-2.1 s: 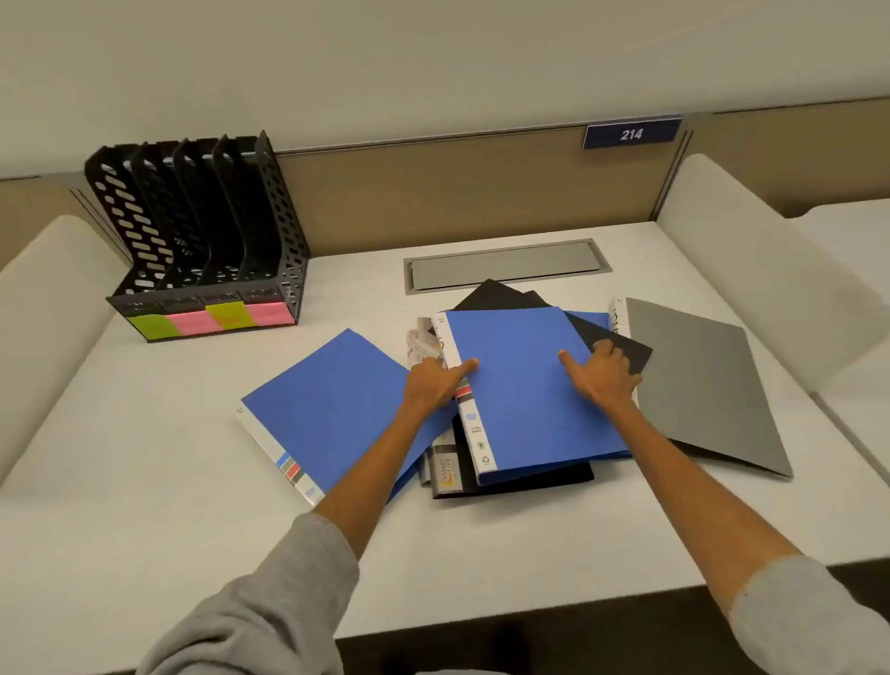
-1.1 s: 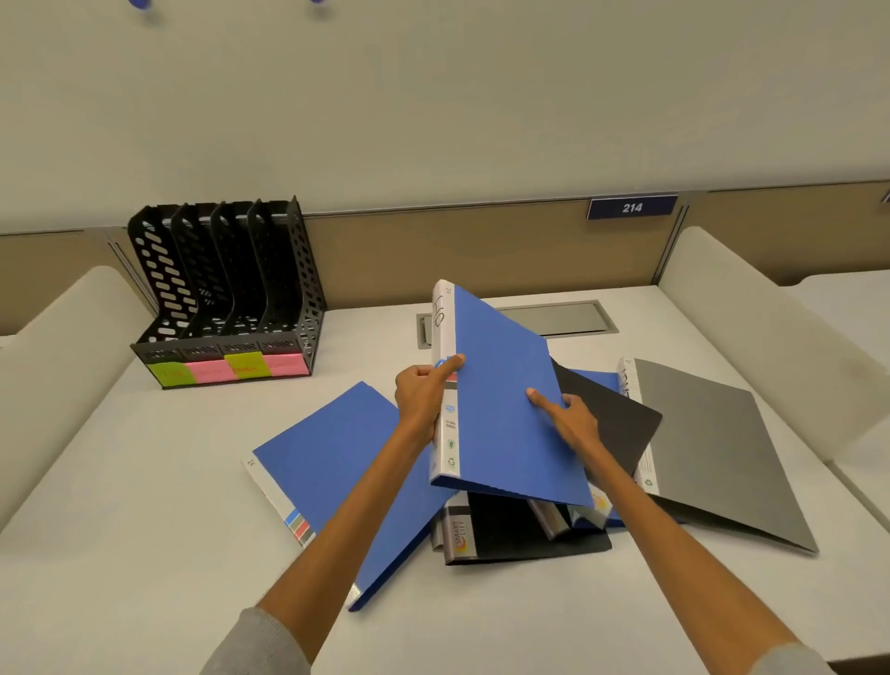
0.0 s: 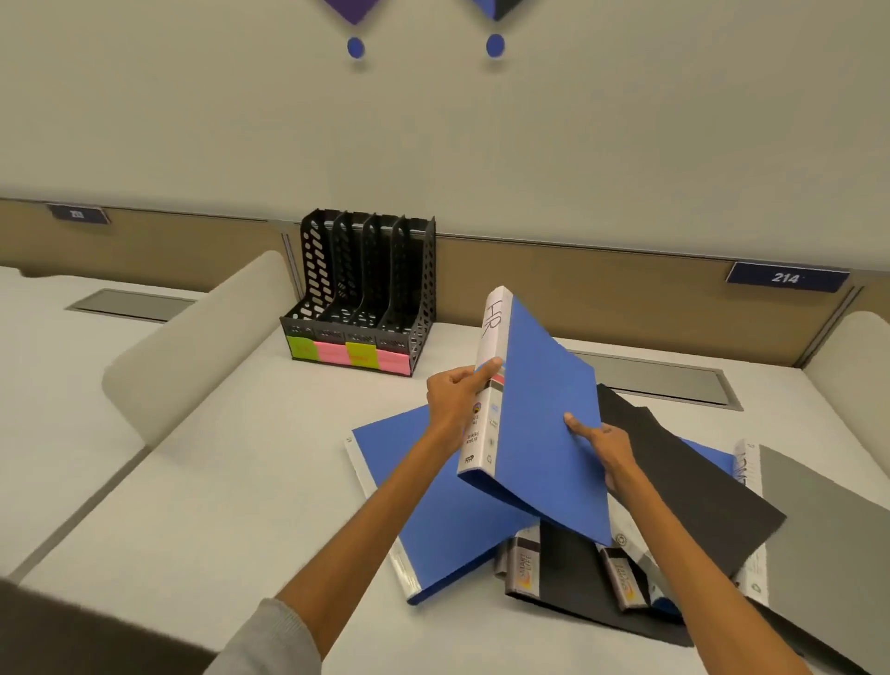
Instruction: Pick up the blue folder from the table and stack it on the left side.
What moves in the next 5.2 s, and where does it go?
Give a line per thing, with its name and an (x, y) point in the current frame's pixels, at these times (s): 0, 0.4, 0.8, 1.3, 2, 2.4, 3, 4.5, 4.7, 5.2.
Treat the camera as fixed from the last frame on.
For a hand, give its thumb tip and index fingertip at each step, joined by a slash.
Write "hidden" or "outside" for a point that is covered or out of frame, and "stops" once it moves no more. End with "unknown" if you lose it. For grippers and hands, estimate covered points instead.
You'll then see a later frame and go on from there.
blue HR folder: (535, 420) (462, 436) (349, 431) (232, 433) (221, 439) stops
blue HR folder: (434, 504) (434, 504) (434, 504) (434, 504) (434, 504) (434, 504) (434, 504) (424, 400) (421, 387) (467, 366)
left hand: (500, 364)/(494, 386) (396, 388)/(405, 407) (279, 422)/(282, 425) (164, 417)/(166, 414) (173, 438)/(167, 424) (189, 444)/(196, 429) (346, 448)/(334, 453) (392, 386)/(374, 370) (387, 373)/(369, 359) (483, 356)/(470, 329)
right hand: (564, 416)/(574, 431) (493, 427)/(509, 426) (389, 412)/(412, 413) (284, 422)/(306, 426) (253, 442)/(295, 433) (265, 441)/(299, 428) (428, 442)/(446, 437) (460, 412)/(471, 409) (458, 399)/(474, 400) unknown

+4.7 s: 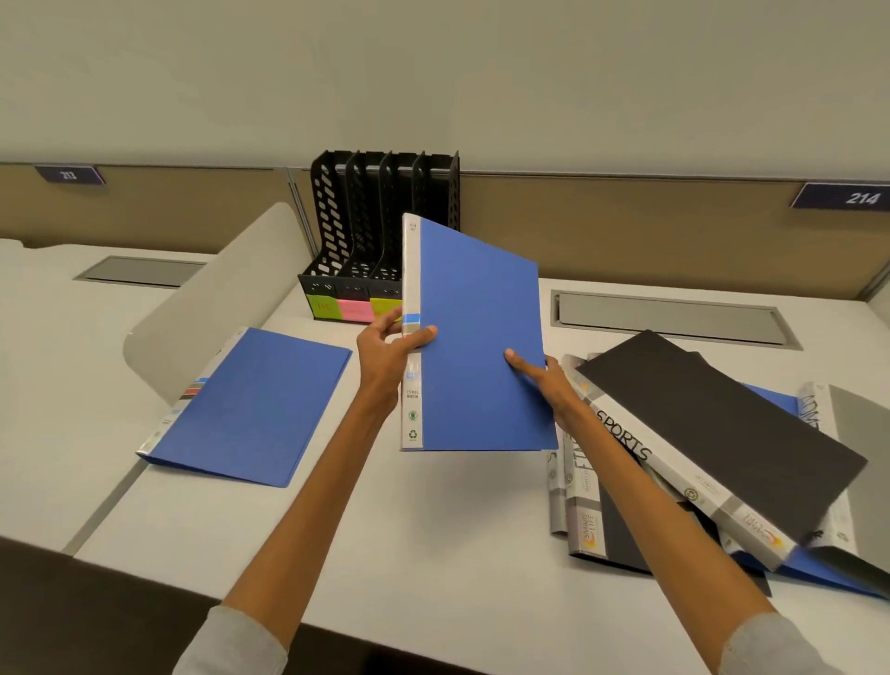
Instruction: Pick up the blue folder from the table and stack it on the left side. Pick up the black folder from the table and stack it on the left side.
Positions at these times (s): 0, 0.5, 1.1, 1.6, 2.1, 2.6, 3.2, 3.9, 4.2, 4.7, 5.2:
blue HR folder: (476, 341) (539, 323) (517, 343) (412, 377) (305, 391) (291, 402) (284, 401) (264, 401) stops
black SPORTS folder: (716, 437) (716, 437) (716, 437) (716, 437) (716, 437) (716, 437) (716, 437) (716, 437) (716, 437) (716, 437) (694, 427)
left hand: (432, 327)/(408, 313) (546, 303)/(526, 273) (490, 303)/(468, 297) (327, 353)/(336, 370) (198, 386)/(209, 390) (176, 385)/(181, 378) (210, 396)/(209, 381) (357, 400)/(358, 384) (434, 399)/(432, 384) (571, 422)/(562, 410) (627, 441)/(610, 462)

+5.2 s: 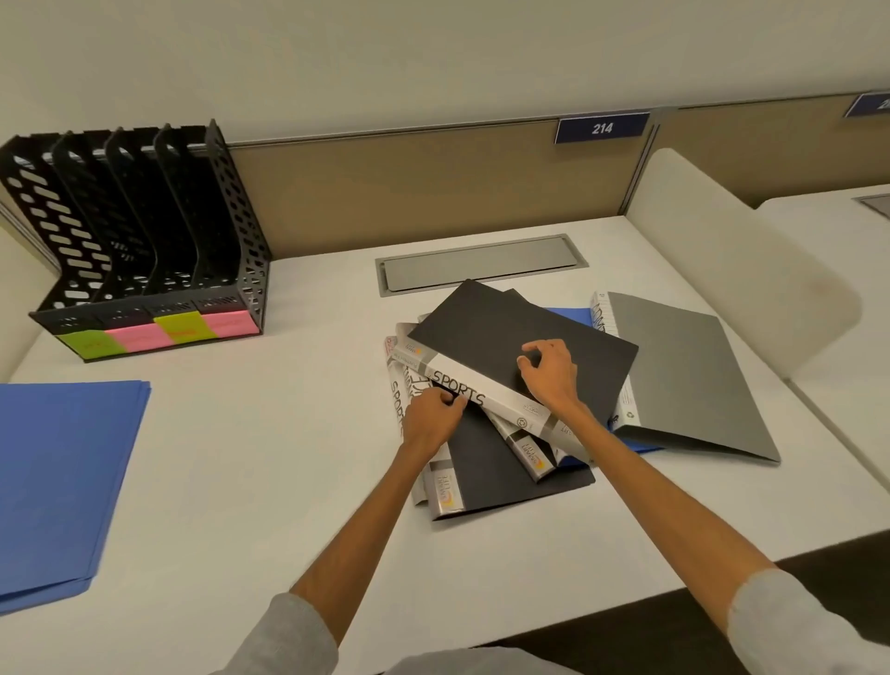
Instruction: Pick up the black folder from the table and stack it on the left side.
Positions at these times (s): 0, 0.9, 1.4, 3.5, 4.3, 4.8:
black SPORTS folder: (517, 359) (500, 349) (482, 336) (486, 255) (295, 348) (188, 435)
left hand: (463, 392)/(454, 417) (467, 366)/(460, 369) (464, 347)/(437, 331) (507, 292)/(476, 248) (234, 377)/(218, 370) (119, 462)/(113, 479)
right hand: (522, 358)/(524, 350) (540, 346)/(572, 332) (524, 342)/(559, 347) (508, 314)/(506, 325) (346, 374)/(393, 363) (244, 456)/(297, 437)

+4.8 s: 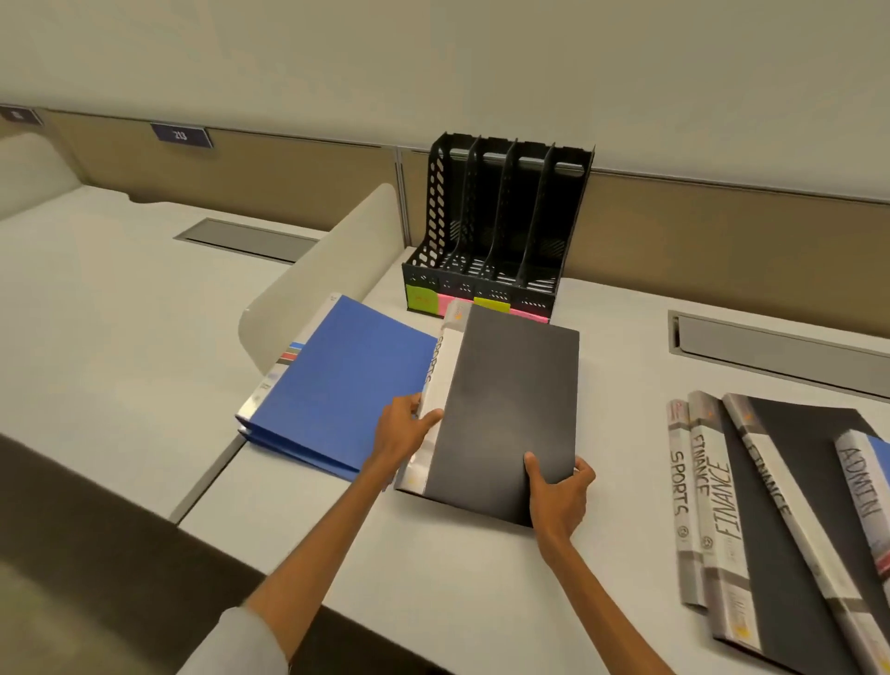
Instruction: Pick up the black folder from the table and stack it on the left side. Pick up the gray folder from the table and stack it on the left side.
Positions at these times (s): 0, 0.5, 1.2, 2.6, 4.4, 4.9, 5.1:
black SPORTS folder: (495, 413) (460, 419) stops
gray SPORTS folder: (684, 498) (684, 498) (684, 498) (688, 490) (780, 392) (795, 403) (801, 408)
left hand: (443, 409)/(429, 418) (404, 410)/(393, 397) (457, 416)/(457, 405) (693, 501)/(683, 494) (842, 383)/(798, 350) unknown
right hand: (529, 454)/(571, 460) (483, 468)/(532, 461) (528, 460)/(557, 448) (726, 522)/(747, 504) (768, 425)/(743, 417) unknown

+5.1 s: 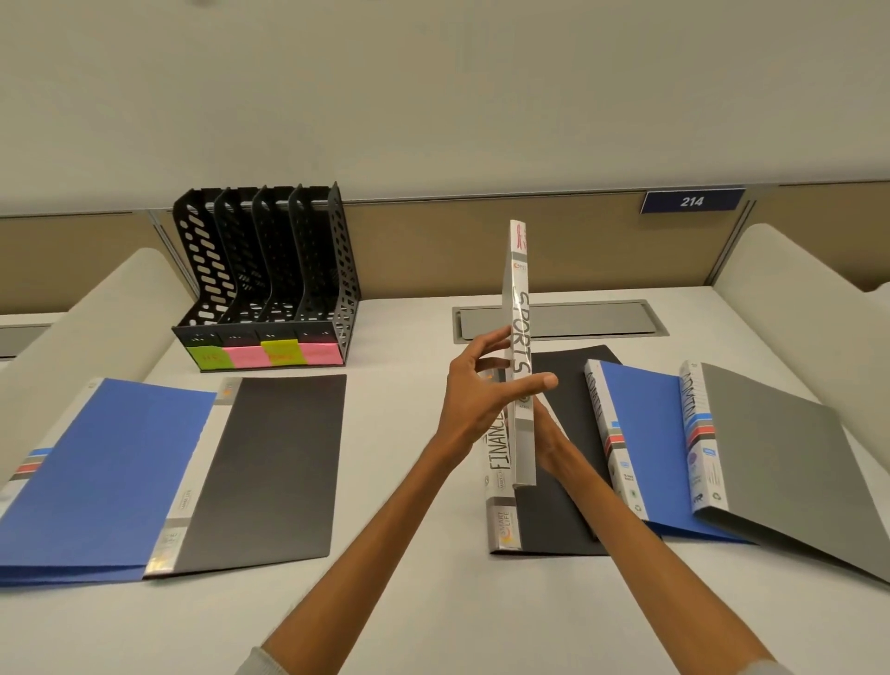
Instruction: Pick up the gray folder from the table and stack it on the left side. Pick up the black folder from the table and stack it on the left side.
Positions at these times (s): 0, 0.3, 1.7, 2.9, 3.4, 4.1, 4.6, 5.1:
gray SPORTS folder: (487, 366) (495, 369) (264, 462) (254, 469) stops
black FINANCE folder: (545, 508) (545, 508) (545, 508) (545, 508) (529, 450) (532, 437) (469, 364) (461, 345)

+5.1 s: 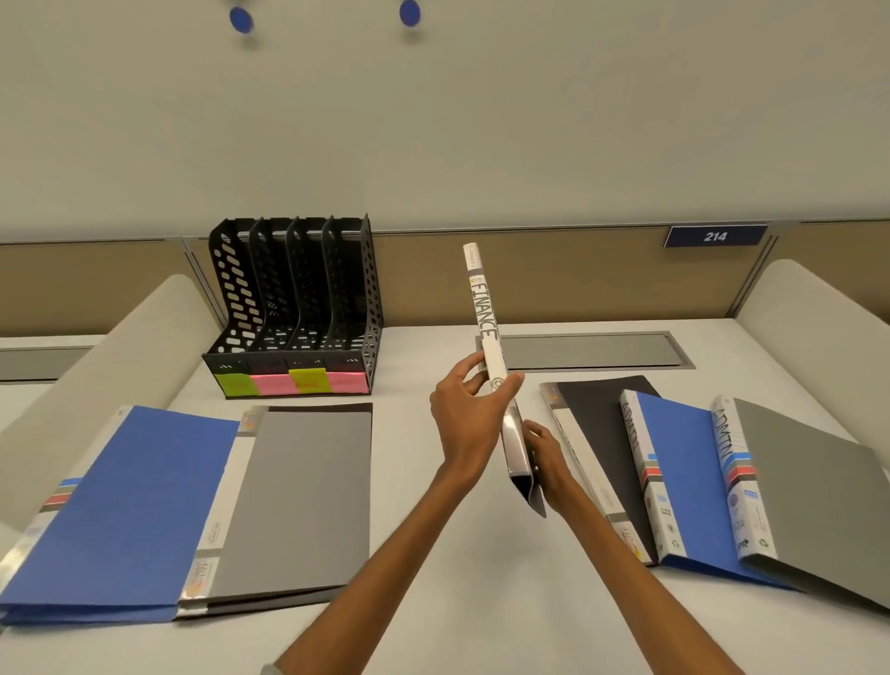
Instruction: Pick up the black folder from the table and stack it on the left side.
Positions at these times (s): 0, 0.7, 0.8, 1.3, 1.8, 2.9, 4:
black FINANCE folder: (503, 383) (492, 380) (488, 387) (411, 421) (338, 465) (312, 493) (413, 491)
left hand: (518, 374)/(485, 349) (499, 385)/(473, 356) (478, 388)/(455, 360) (355, 428)/(338, 412) (263, 473)/(248, 463) (220, 508)/(209, 499) (330, 511)/(320, 494)
right hand: (515, 421)/(516, 425) (507, 419)/(519, 424) (503, 421)/(523, 422) (437, 444)/(471, 437) (357, 484)/(401, 471) (321, 516)/(378, 498) (424, 506)/(474, 499)

